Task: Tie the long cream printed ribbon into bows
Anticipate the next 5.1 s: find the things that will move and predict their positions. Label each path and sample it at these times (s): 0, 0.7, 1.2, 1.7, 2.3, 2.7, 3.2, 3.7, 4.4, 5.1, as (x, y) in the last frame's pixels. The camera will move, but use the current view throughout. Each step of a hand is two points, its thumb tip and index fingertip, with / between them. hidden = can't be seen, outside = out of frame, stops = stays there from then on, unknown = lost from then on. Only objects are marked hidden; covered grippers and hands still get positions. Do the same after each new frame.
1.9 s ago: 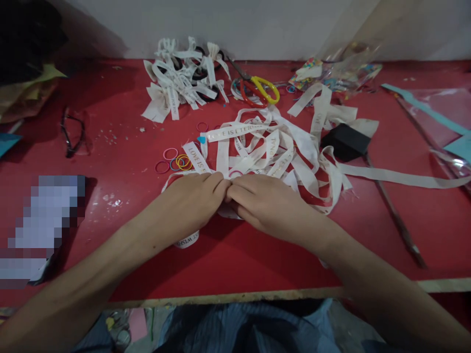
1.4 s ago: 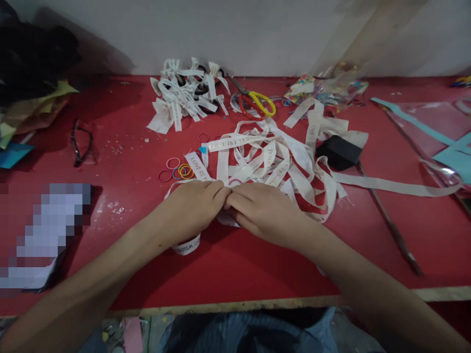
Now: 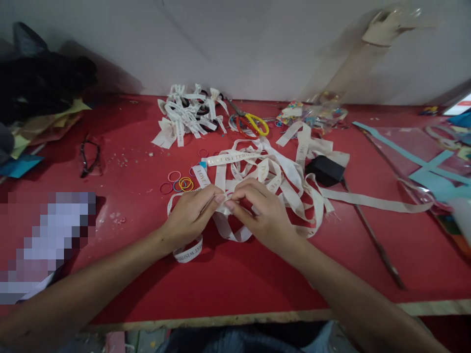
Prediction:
cream printed ribbon: (225, 203) (226, 205) (228, 195) (231, 194) (231, 197) (231, 216) (238, 202) (236, 225) (227, 192) (227, 209)
left hand: (222, 196)/(221, 206) (219, 200)/(222, 209) (218, 199)/(224, 203) (220, 197)/(222, 202) (220, 195)/(223, 203) (221, 215)/(227, 214) (227, 214)/(225, 215) (222, 225)/(230, 222) (222, 198)/(213, 211) (219, 211)/(219, 224)
right hand: (230, 203)/(232, 207) (229, 210)/(231, 201) (227, 206)/(229, 209) (230, 203)/(234, 212) (240, 189)/(237, 193) (245, 211)/(229, 207) (240, 198)/(235, 199) (247, 230)/(236, 223) (230, 209)/(233, 189) (243, 220)/(243, 218)

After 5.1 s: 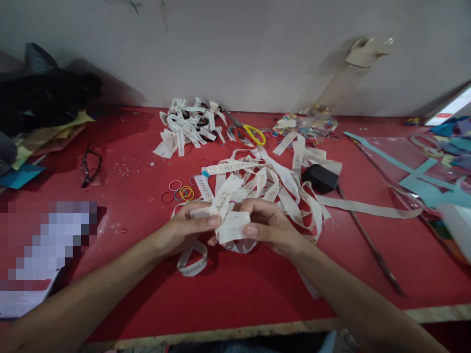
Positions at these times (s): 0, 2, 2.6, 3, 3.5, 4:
cream printed ribbon: (230, 218) (234, 251) (231, 248) (231, 254) (219, 228) (221, 234)
left hand: (222, 220)/(222, 233) (229, 261)/(237, 262) (224, 249)/(232, 256) (225, 257)/(230, 265) (236, 237)/(227, 246) (237, 250)/(240, 262)
right hand: (245, 229)/(245, 227) (219, 261)/(230, 262) (218, 254)/(221, 253) (214, 264)/(220, 260) (225, 229)/(218, 212) (232, 219)/(216, 217)

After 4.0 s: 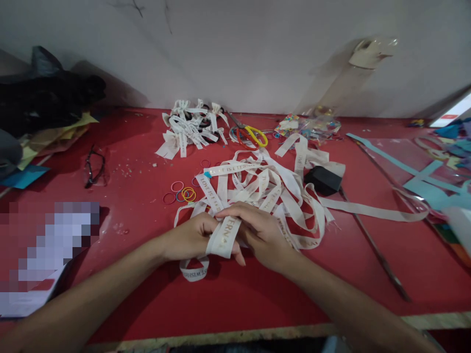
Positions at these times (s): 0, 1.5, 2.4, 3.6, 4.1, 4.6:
cream printed ribbon: (224, 236) (212, 207) (212, 210) (210, 209) (214, 209) (215, 203)
left hand: (240, 253)/(243, 265) (220, 198)/(234, 198) (217, 200)/(214, 224) (222, 205)/(231, 200) (223, 207)/(237, 198) (221, 208)/(239, 194)
right hand: (235, 221)/(218, 219) (226, 228)/(220, 223) (231, 236)/(216, 236) (227, 229)/(216, 230) (224, 218)/(221, 216) (224, 218)/(219, 218)

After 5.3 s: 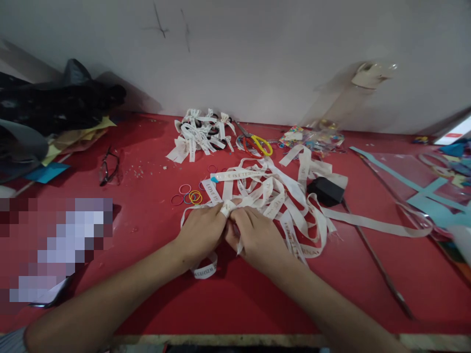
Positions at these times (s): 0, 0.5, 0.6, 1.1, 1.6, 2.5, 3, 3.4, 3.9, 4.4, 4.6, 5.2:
left hand: (225, 219)/(235, 207) (225, 223)/(227, 220) (224, 223)/(224, 222) (228, 214)/(244, 200) (225, 212)/(241, 197) (224, 211)/(240, 195) (226, 216)/(245, 202) (225, 212)/(244, 200) (225, 215)/(244, 201) (223, 216)/(244, 204) (222, 216)/(245, 205) (223, 216)/(244, 210)
right hand: (230, 222)/(229, 224) (234, 224)/(229, 228) (232, 225)/(228, 230) (230, 225)/(229, 231) (231, 222)/(231, 226) (230, 222)/(224, 222) (233, 223)/(235, 234) (227, 227)/(225, 228) (228, 228)/(225, 228) (228, 229)/(227, 230) stops

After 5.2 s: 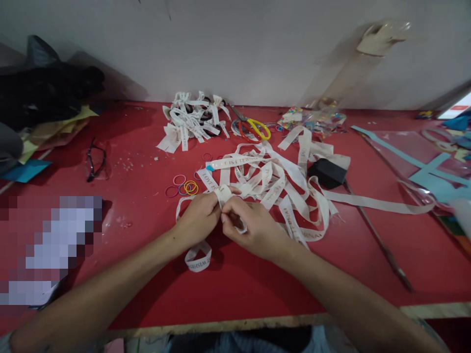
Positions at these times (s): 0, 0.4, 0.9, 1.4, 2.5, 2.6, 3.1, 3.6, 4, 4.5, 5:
left hand: (221, 205)/(242, 198) (221, 206)/(242, 201) (221, 207)/(242, 201) (220, 208)/(237, 207) (221, 207)/(240, 206) (220, 208)/(237, 207) (219, 207)/(232, 209) (219, 208)/(231, 212) stops

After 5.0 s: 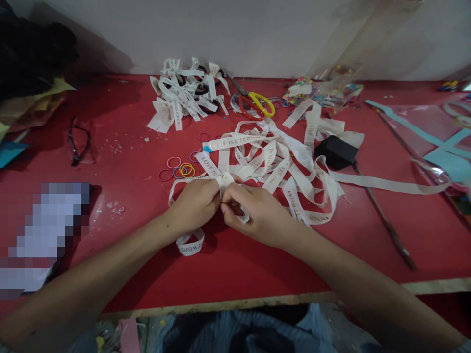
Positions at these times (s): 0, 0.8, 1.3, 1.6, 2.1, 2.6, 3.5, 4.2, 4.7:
cream printed ribbon: (225, 181) (226, 181) (227, 183) (227, 183) (227, 184) (224, 187) (214, 184) (227, 201) (229, 198)
left hand: (218, 192)/(231, 198) (218, 193)/(228, 200) (217, 193)/(226, 199) (218, 193)/(228, 197) (220, 193)/(226, 201) (230, 190)/(254, 188) (218, 186)/(239, 168) (234, 202)/(240, 212) (225, 210)/(230, 219)
right hand: (227, 208)/(228, 210) (226, 209)/(229, 210) (226, 209)/(229, 211) (226, 209)/(229, 211) (226, 209)/(229, 211) (226, 215)/(225, 218) (228, 199)/(233, 207) (242, 192)/(217, 191) (223, 209)/(211, 186)

